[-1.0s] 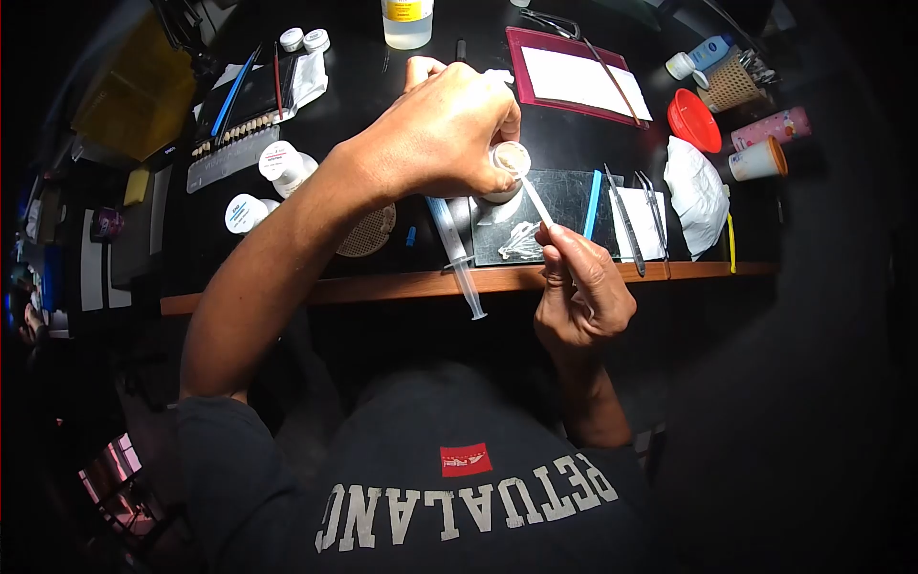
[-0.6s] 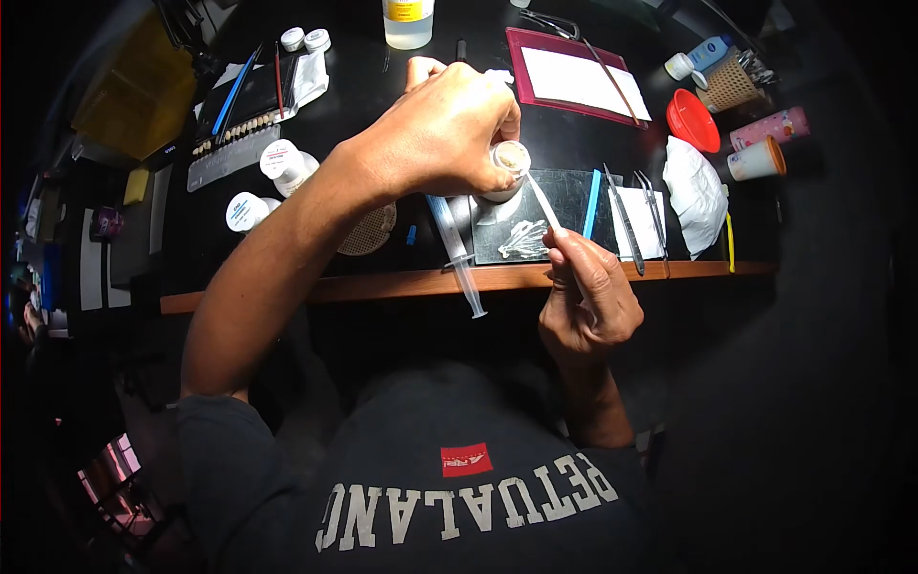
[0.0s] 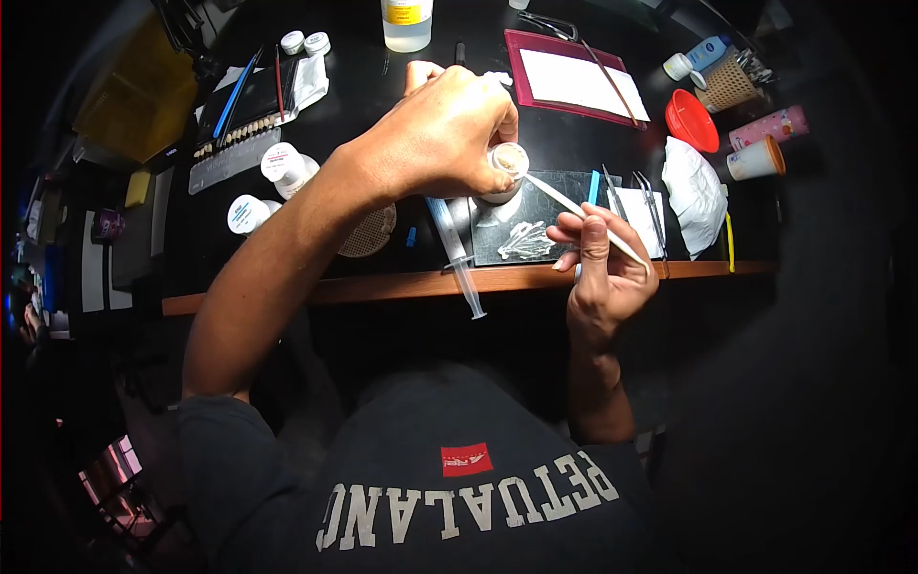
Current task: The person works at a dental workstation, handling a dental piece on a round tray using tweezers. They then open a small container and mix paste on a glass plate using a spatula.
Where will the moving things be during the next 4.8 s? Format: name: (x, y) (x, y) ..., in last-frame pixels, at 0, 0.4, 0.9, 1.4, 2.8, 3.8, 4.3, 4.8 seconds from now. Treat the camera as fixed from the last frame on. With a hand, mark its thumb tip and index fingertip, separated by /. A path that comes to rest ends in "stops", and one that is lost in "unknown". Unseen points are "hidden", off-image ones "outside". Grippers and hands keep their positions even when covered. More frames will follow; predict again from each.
small white powder jar: (502, 174) (502, 173) (508, 174) (521, 170) (403, 120) stops
white spatula: (582, 215) (586, 211) (572, 178) (562, 168) (570, 198) hidden hidden (613, 204)
left hand: (498, 181)/(498, 143) (498, 182)/(498, 143) (445, 168)/(470, 109) (501, 162)/(529, 127) (399, 119)/(413, 82) unknown
right hand: (591, 220)/(584, 206) (613, 216)/(594, 205) (540, 199)/(556, 180) (524, 192)/(555, 177) (581, 234)/(587, 200) unknown

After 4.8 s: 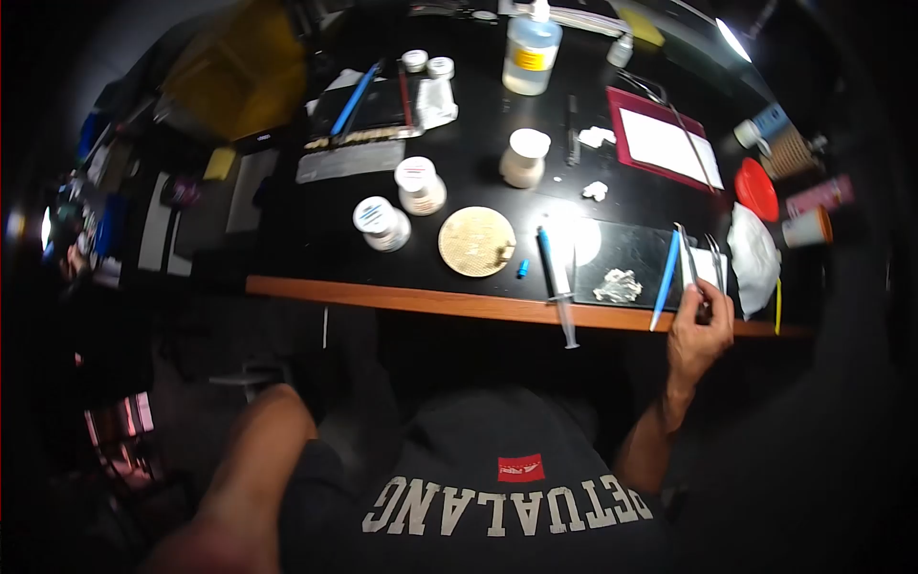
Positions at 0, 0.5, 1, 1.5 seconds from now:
right hand: (694, 287)/(699, 281) (702, 308)/(703, 304) (679, 334)/(679, 327) (675, 334)/(677, 325)

